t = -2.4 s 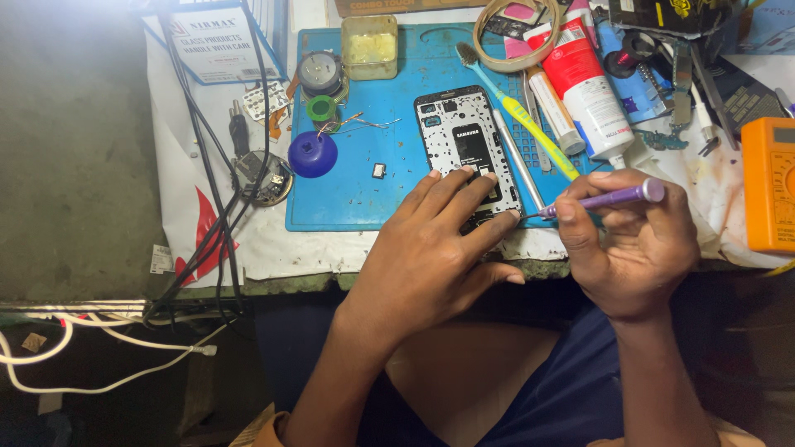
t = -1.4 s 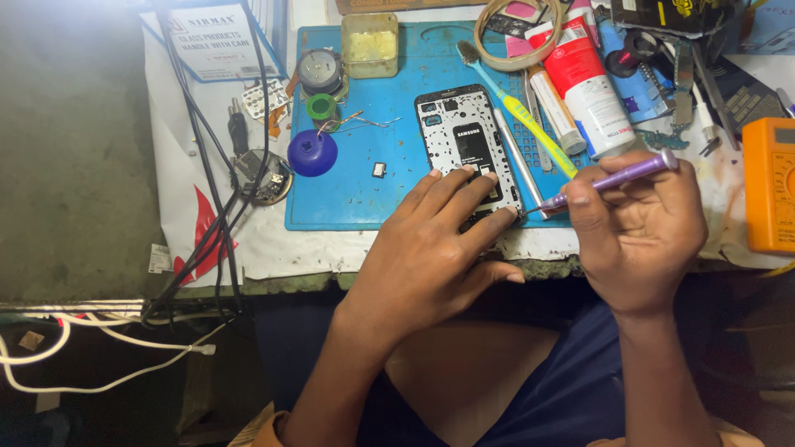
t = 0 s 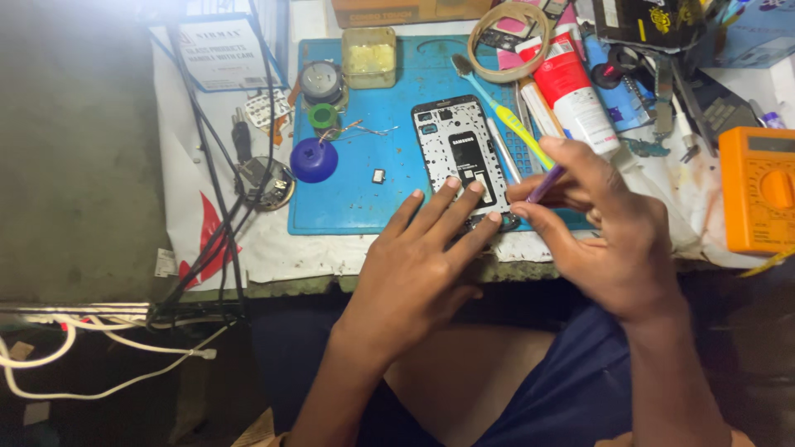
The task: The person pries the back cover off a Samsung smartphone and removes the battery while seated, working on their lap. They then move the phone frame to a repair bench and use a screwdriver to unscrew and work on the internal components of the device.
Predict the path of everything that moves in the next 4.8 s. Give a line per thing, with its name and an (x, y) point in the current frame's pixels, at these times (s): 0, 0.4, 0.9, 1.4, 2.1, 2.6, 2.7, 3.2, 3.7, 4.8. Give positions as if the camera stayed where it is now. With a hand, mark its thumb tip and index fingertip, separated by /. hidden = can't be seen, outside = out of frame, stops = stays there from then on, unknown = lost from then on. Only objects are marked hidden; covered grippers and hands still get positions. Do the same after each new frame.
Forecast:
purple precision screwdriver: (543, 186) (543, 188) (544, 182) (544, 183) (544, 185) (551, 181) (549, 183) (553, 183) (555, 186) (604, 170)
opened Samsung phone frame: (462, 161) (462, 161) (463, 159) (468, 161) (464, 164) (475, 182) (473, 187) (472, 176) (468, 171) (462, 164)
left hand: (473, 299)/(498, 215) (470, 271)/(513, 228) (465, 276)/(517, 237) (476, 292)/(526, 261) (456, 269)/(479, 227) (455, 264)/(479, 224) (457, 266)/(478, 226) (454, 265)/(474, 229) (457, 262)/(473, 228) (454, 285)/(462, 230)
right hand: (516, 214)/(552, 143) (511, 213)/(556, 141) (515, 224)/(543, 149) (478, 215)/(480, 132) (517, 207)/(554, 138) (523, 198)/(571, 131) (528, 200)/(564, 143) (541, 207)/(565, 132) (528, 203)/(569, 139) (558, 183)/(648, 118)

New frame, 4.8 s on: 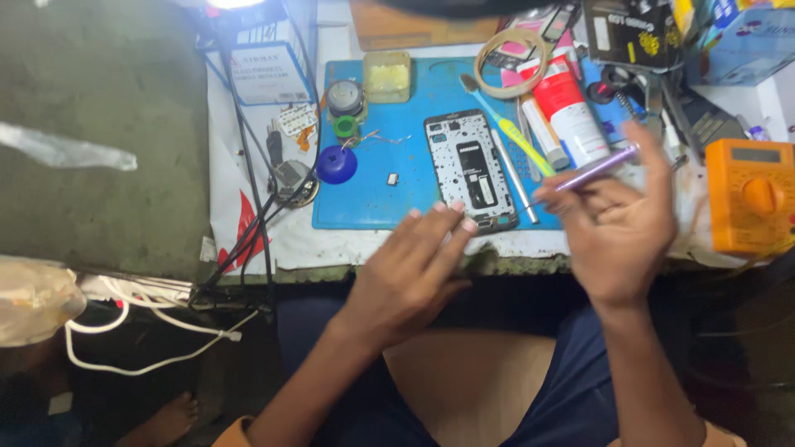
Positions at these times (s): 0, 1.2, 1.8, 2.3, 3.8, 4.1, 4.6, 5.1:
purple precision screwdriver: (589, 173) (466, 177) (517, 193) stops
left hand: (458, 274)/(464, 224) (412, 257)/(376, 220) (411, 254)/(377, 219) unknown
right hand: (549, 185)/(625, 129) (453, 185)/(489, 139) (494, 199)/(556, 151) (494, 200)/(553, 153) (497, 201)/(557, 155) stops

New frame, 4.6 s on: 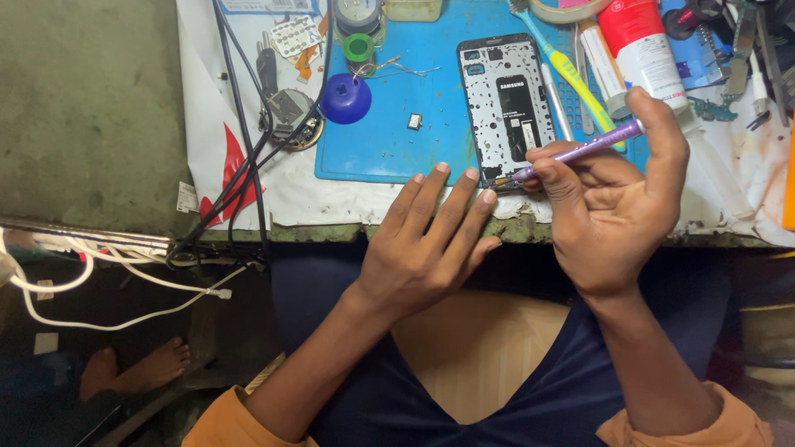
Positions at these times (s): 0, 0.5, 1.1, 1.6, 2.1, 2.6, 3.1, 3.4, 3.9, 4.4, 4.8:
purple precision screwdriver: (576, 153) (576, 152) (575, 153) (576, 158) (573, 158) (563, 167) (555, 168) (551, 169) (521, 164) (514, 159) (507, 154)
left hand: (493, 238)/(486, 190) (492, 239)/(485, 193) (487, 208)/(485, 182) (489, 204)/(492, 184) (488, 206)/(491, 181) (485, 208)/(489, 183) (482, 208)/(488, 183) stops
right hand: (545, 160)/(635, 105) (547, 158)/(639, 103) (548, 159)/(636, 104) (548, 165)/(638, 111) (544, 166)/(633, 118) (532, 172)/(620, 129) (530, 175)/(612, 134) (525, 175)/(596, 138) (500, 177)/(539, 117) (482, 163)/(515, 101) (482, 169)/(515, 94)

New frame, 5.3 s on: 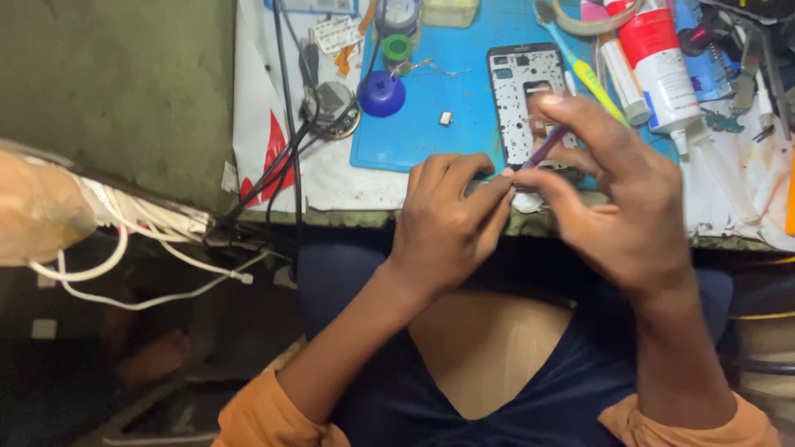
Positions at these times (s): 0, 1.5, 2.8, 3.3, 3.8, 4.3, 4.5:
purple precision screwdriver: (543, 149) (537, 153) (542, 90) (517, 97) (527, 96) (634, 141) (626, 146)
opened Samsung phone frame: (530, 109) (523, 109) (543, 110) (543, 110) (543, 110) (554, 120) (559, 118)
left hand: (508, 200)/(510, 176) (499, 203)/(498, 174) (418, 160)/(442, 128) (426, 148)/(439, 120) (426, 149)/(439, 121) (490, 198)/(505, 161) (509, 205)/(520, 170)
right hand: (519, 156)/(567, 100) (510, 169)/(542, 115) (524, 99)/(594, 30) (500, 102)/(557, 41) (508, 101)/(574, 38) (605, 157)/(712, 93) (598, 163)/(697, 102)

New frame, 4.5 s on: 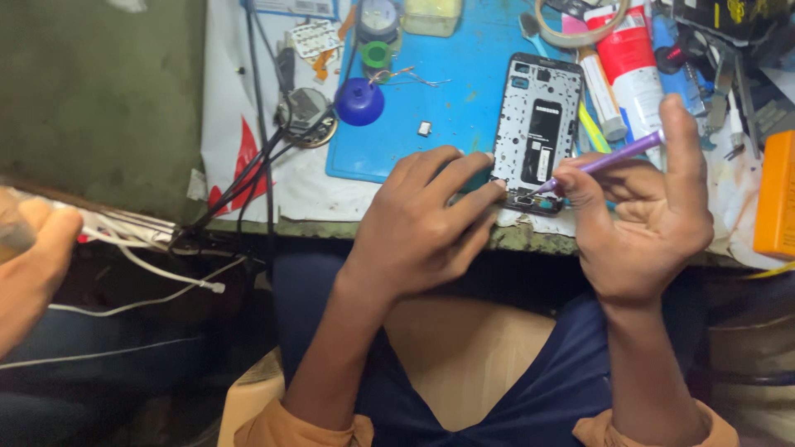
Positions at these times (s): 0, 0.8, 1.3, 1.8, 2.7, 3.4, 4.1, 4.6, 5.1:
purple precision screwdriver: (601, 164) (591, 165) (554, 189) (548, 175) (540, 180) (533, 181) (555, 178) (450, 116) (409, 118)
opened Samsung phone frame: (537, 133) (536, 132) (536, 130) (535, 128) (535, 124) (533, 127) (533, 130) (542, 120) (526, 106)
left hand: (485, 220)/(495, 186) (490, 221)/(500, 194) (503, 255)/(500, 197) (475, 243)/(498, 190) (473, 250)/(499, 196) (470, 249)/(494, 192) (468, 252)/(490, 197) (478, 243)/(480, 217) (471, 256)/(474, 234)
right hand: (574, 180)/(669, 124) (563, 178)/(650, 126) (530, 204)/(584, 159) (518, 195)/(569, 138) (522, 192)/(563, 133) (509, 186)/(545, 134) (515, 186)/(575, 134) (437, 129)/(466, 60) (396, 129)/(413, 69)

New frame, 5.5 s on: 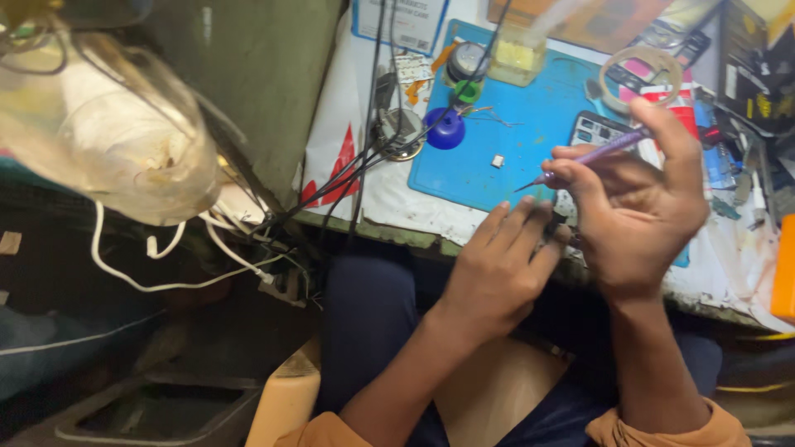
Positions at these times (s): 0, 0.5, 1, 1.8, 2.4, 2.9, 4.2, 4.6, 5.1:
purple precision screwdriver: (589, 156) (689, 238) (683, 236) (679, 236) (678, 235) (677, 236) (698, 235) (679, 238) (688, 248)
opened Samsung phone frame: (591, 168) (608, 182) stops
left hand: (537, 264)/(558, 230) (538, 263)/(573, 224) (546, 261)/(582, 225) (547, 263)/(582, 225) (556, 278)/(591, 237) (567, 280)/(595, 240) (565, 285)/(586, 229) unknown
right hand: (570, 163)/(636, 114) (663, 231)/(751, 210) (658, 232)/(739, 210) (655, 232)/(734, 211) (653, 231)/(733, 209) (654, 233)/(733, 209) (672, 229)/(750, 206) (655, 234)/(735, 213) (664, 238)/(751, 233)

